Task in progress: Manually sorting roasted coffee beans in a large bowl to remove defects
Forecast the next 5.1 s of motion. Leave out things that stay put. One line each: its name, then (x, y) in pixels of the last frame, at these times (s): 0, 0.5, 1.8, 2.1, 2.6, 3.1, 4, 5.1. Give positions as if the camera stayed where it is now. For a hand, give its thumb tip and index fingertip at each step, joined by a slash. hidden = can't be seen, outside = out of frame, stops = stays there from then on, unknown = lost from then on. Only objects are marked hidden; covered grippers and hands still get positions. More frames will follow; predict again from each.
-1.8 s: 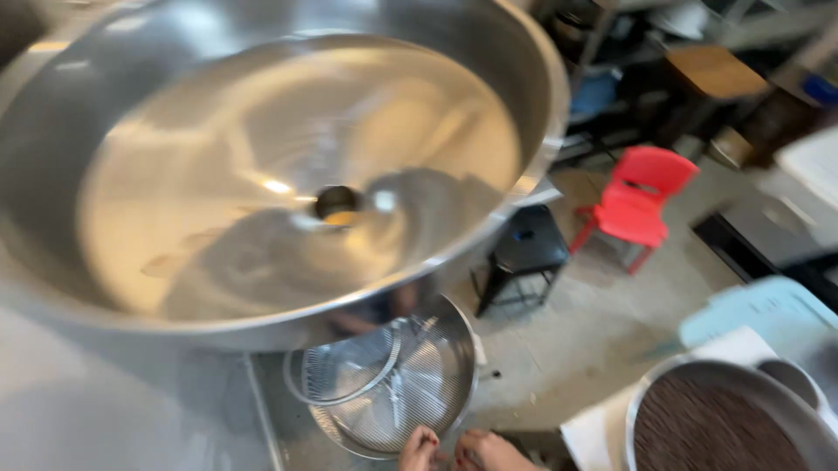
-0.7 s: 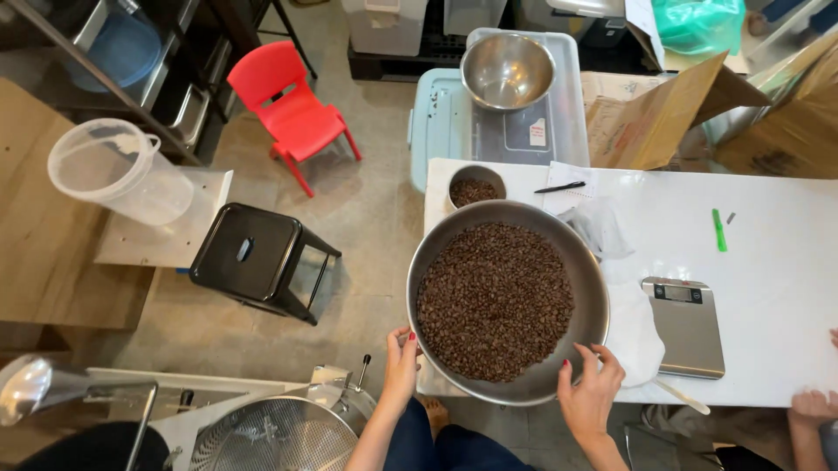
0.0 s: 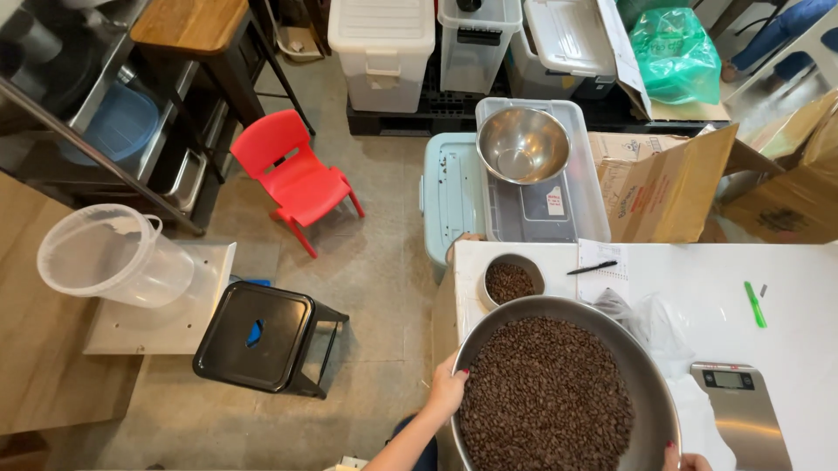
large steel bowl of roasted coffee beans: (566, 396) (473, 285) (386, 173) (359, 238) (370, 315) (375, 328) stops
left hand: (463, 373)/(470, 342) (378, 285)/(390, 262) (342, 156)/(350, 146) (344, 195)/(355, 189) (369, 262)/(380, 259) (370, 271)/(376, 274) (406, 304)/(399, 300) (397, 284)/(396, 288)

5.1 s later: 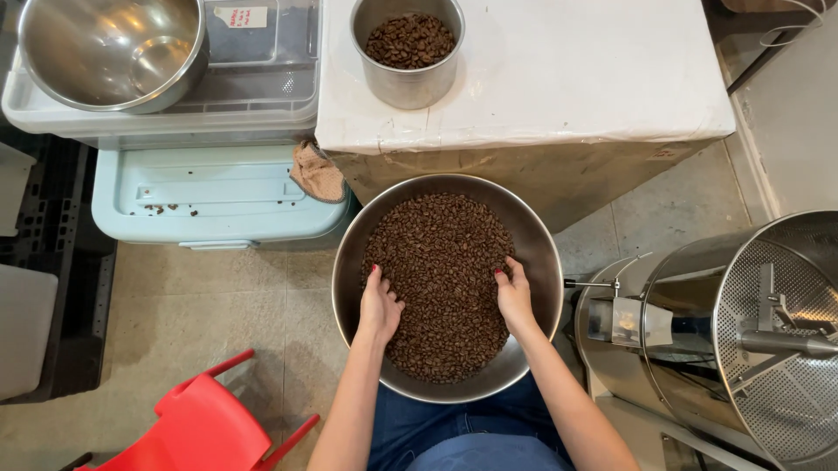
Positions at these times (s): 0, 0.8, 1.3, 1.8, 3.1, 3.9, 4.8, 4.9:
left hand: (378, 261)/(378, 270) (372, 266)/(380, 261) (372, 274)/(381, 269) (373, 262)/(376, 263) (383, 280)/(379, 275) (385, 281)/(379, 276) (404, 290)/(404, 277) (404, 300)/(407, 280)
right hand: (499, 271)/(507, 257) (430, 253)/(429, 253) (468, 259)/(462, 263) (417, 289)/(416, 267) (475, 280)/(462, 274) (470, 280)/(461, 272) (477, 279)/(470, 275) (506, 271)/(501, 262)

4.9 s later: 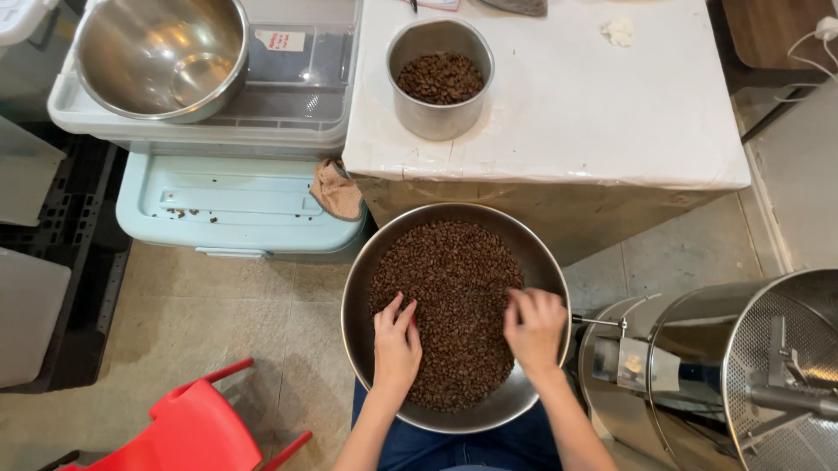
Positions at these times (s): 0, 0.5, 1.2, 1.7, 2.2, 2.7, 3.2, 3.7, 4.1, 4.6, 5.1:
large steel bowl of roasted coffee beans: (456, 318) (451, 319) (453, 319) (453, 319) (452, 319) (435, 324) stops
left hand: (410, 322)/(415, 302) (377, 328)/(383, 308) (387, 327)/(387, 310) (385, 333)/(389, 312) (392, 336)/(385, 302) (401, 348)/(403, 323) (369, 385)/(306, 363) unknown
right hand: (514, 300)/(509, 291) (550, 301)/(551, 301) (547, 301)/(548, 299) (548, 301)/(549, 301) (546, 302)/(549, 303) (499, 308)/(504, 287) (428, 330)/(417, 321) (428, 312)/(402, 272) (440, 317)/(420, 297) (491, 270)/(495, 251) (483, 296)/(484, 271)

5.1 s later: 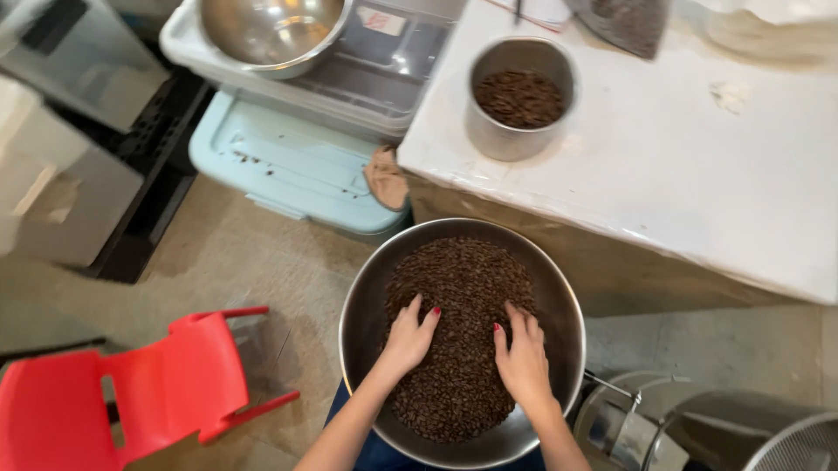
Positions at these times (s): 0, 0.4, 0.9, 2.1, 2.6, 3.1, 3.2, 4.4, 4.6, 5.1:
large steel bowl of roasted coffee beans: (462, 343) (471, 348) (631, 444) (819, 184) outside stops
left hand: (436, 309)/(418, 294) (368, 307)/(348, 282) (481, 306)/(488, 309) (821, 55)/outside (812, 92)/(743, 99) outside/(822, 111) outside/(793, 100) (793, 76)/(760, 108) (796, 73)/(755, 107) (837, 50)/(784, 92)
right hand: (498, 328)/(507, 303) (578, 370)/(569, 382) outside outside outside outside outside outside outside (773, 173)/(760, 161)

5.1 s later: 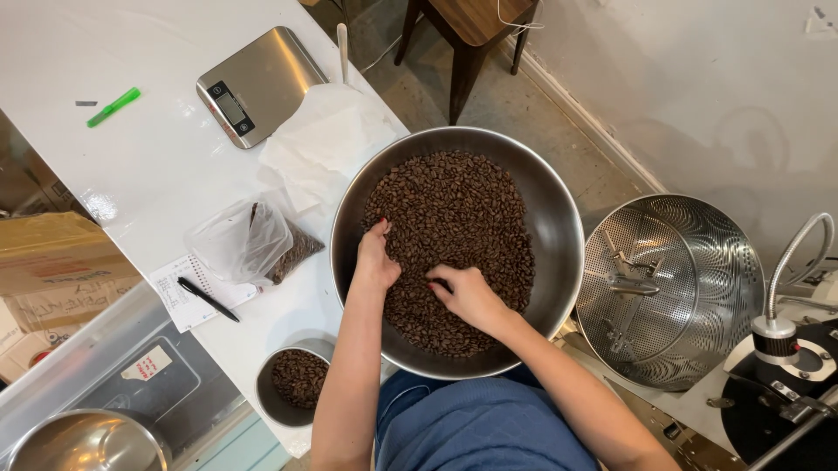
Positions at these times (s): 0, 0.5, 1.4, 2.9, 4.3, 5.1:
left hand: (387, 212)/(392, 216) (389, 213)/(384, 231) (393, 217)/(406, 214) (390, 213)/(402, 210) (395, 207)/(407, 205) (395, 211)/(409, 207)
right hand: (435, 285)/(424, 280) (457, 270)/(452, 266) (461, 251)/(457, 242) (457, 215)/(450, 215) (436, 207)/(435, 201) (452, 210)/(436, 206)

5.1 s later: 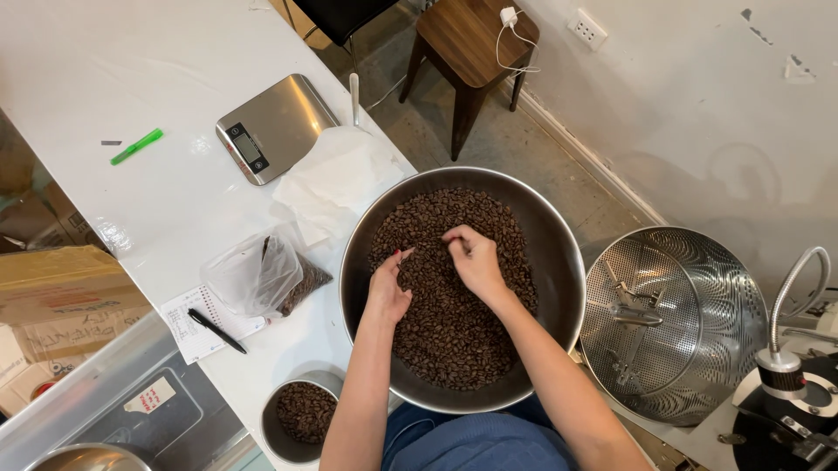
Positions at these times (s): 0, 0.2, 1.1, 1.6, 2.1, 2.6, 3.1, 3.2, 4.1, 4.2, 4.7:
left hand: (403, 245)/(417, 241) (402, 243)/(416, 238) (401, 246)/(408, 246) (403, 242)/(397, 251) (401, 242)/(392, 254) (397, 252)/(390, 262) (400, 253)/(396, 258) (399, 253)/(393, 258) (400, 253)/(399, 256) stops
right hand: (457, 242)/(442, 239) (432, 241)/(424, 234) (420, 240)/(414, 231) (414, 240)/(408, 238) (415, 235)/(404, 239) (409, 245)/(404, 242) (470, 235)/(458, 236) (492, 232)/(478, 239) (477, 240)/(467, 248) (482, 242)/(471, 247) (451, 245)/(444, 235)

